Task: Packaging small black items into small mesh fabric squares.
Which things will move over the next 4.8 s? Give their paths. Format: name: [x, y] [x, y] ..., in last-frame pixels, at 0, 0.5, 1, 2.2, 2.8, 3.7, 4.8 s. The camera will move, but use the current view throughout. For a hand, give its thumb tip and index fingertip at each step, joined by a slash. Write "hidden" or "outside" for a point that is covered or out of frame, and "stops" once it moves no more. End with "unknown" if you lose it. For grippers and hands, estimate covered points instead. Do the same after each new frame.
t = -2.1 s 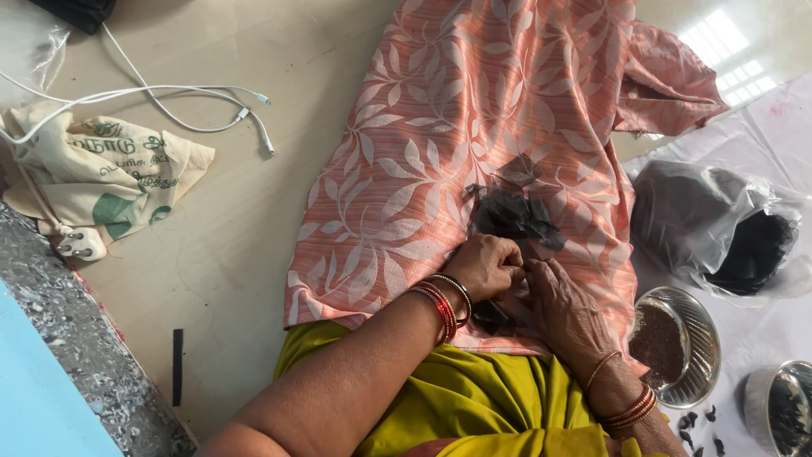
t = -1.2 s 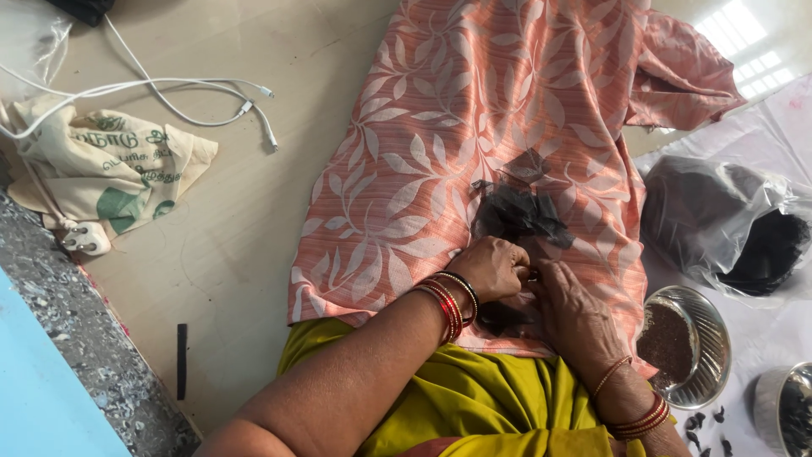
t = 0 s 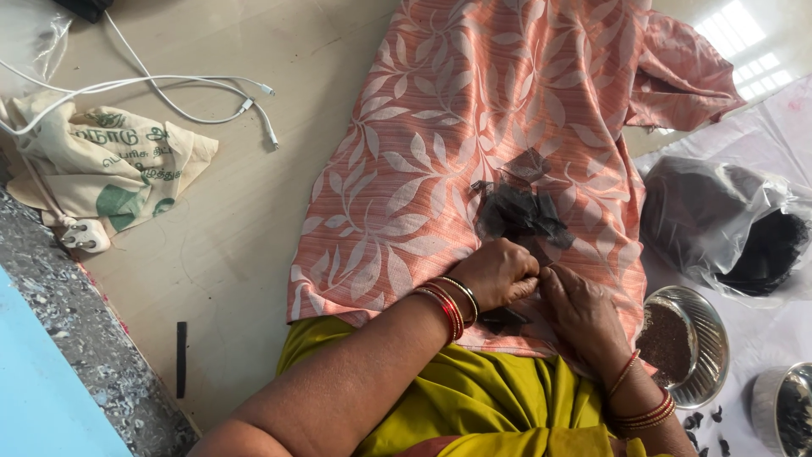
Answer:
left hand: [538, 284]/[538, 275] [541, 285]/[529, 283] [536, 272]/[526, 273] [535, 273]/[522, 271] [532, 269]/[518, 275] [527, 275]/[511, 276] [540, 281]/[530, 270]
right hand: [546, 287]/[543, 279] [542, 301]/[539, 262] [542, 288]/[540, 258] [539, 275]/[529, 266] [533, 294]/[536, 268] [535, 295]/[532, 262] [551, 265]/[553, 283]

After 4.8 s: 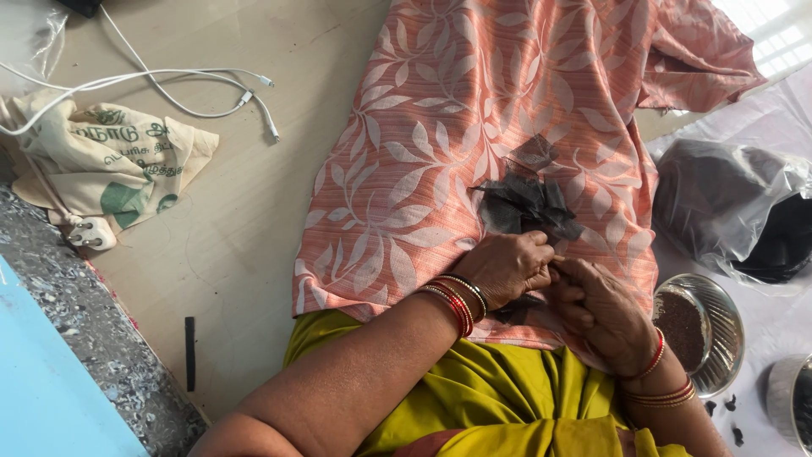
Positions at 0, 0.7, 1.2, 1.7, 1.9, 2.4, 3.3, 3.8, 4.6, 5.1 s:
small twisted black mesh packet: [553, 268] [546, 257] [545, 254] [540, 255] [542, 256] [548, 253] [547, 257] [549, 253] [710, 386] [683, 427]
left hand: [552, 278]/[541, 267] [543, 258]/[519, 264] [545, 261]/[536, 256] [543, 265]/[526, 263] [541, 266]/[529, 260] [545, 268]/[535, 261] [543, 276]/[535, 259] [536, 268]/[528, 255] [538, 250]/[521, 238] [532, 249]/[511, 237]
right hand: [564, 262]/[565, 281] [553, 264]/[548, 250] [557, 276]/[548, 248] [551, 273]/[546, 248] [554, 266]/[547, 253] [547, 260]/[546, 272] [552, 261]/[543, 268] [556, 258]/[549, 245] [711, 389]/[710, 387] [684, 428]/[685, 429]

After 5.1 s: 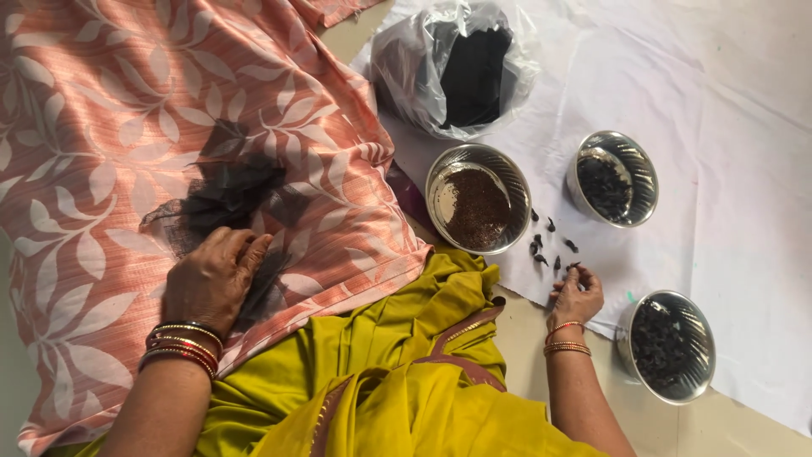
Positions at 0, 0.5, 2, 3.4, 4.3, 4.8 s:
black mesh fabric square: hidden hidden hidden [246, 188] [223, 188] [235, 178]
left hand: [268, 242]/[253, 240] [251, 219]/[254, 214] [88, 234]/[157, 205] [247, 215]/[244, 195] [118, 218]/[167, 225] [121, 223]/[173, 222]
right hand: [572, 267]/[575, 267] [568, 236]/[574, 235] [238, 201]/[230, 188] [261, 170]/[256, 161] [246, 182]/[242, 173] [259, 166]/[259, 159]

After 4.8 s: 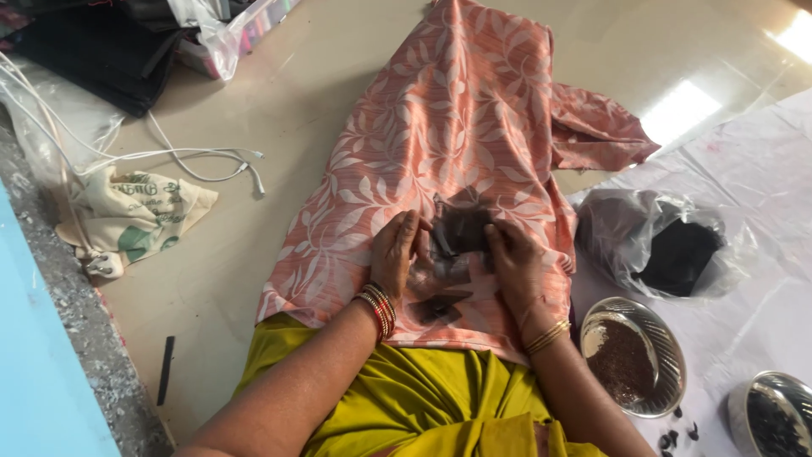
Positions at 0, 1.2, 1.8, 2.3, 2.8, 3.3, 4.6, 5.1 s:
black mesh fabric square: [464, 228] [462, 242] [454, 260] [463, 258] [457, 266] [458, 277] [462, 290] [468, 298]
left hand: [412, 214]/[427, 231] [445, 241]/[444, 239] [448, 247]/[450, 243] [457, 259]/[458, 232] [449, 243]/[458, 257] [459, 264]/[459, 256] [459, 284]/[474, 278] [459, 295]/[480, 285]
right hand: [486, 231]/[487, 227] [487, 234]/[485, 225] [468, 260]/[467, 245] [486, 250]/[486, 245] [476, 254]/[481, 242] [579, 297]/[588, 280] [666, 358]/[657, 351] [487, 291]/[487, 282]

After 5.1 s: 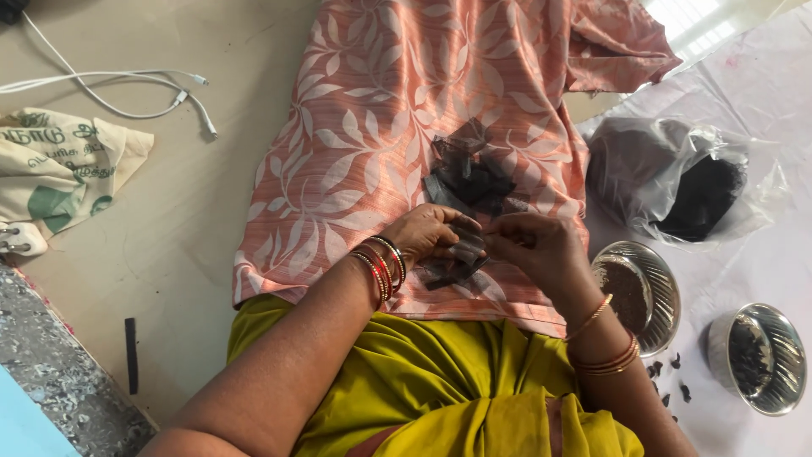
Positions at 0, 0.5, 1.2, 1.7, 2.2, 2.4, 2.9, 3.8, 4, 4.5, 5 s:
right hand: [494, 243]/[491, 231] [475, 237]/[470, 227] [480, 235]/[468, 225] [486, 236]/[465, 223] [500, 230]/[491, 217] [499, 243]/[488, 221] [494, 244]/[485, 231] stops

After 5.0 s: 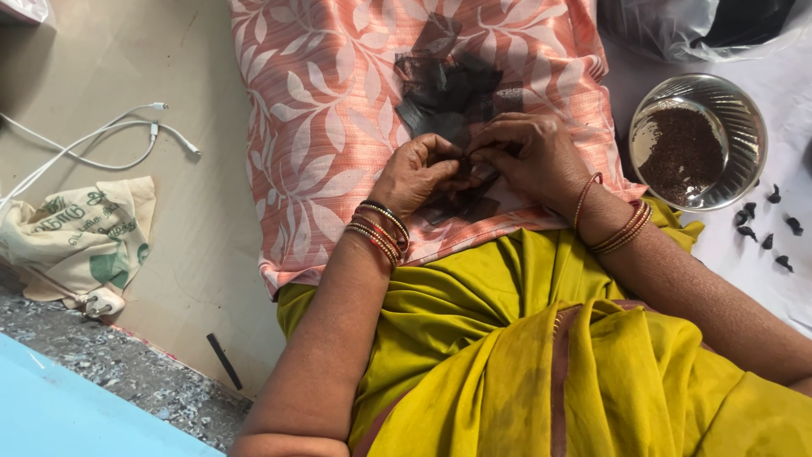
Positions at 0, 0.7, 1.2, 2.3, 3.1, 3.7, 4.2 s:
left hand: [457, 165]/[459, 154] [464, 168]/[460, 152] [464, 167]/[463, 158] [465, 166]/[456, 159] [465, 161]/[461, 153] [467, 157]/[461, 145] [477, 161]/[468, 139]

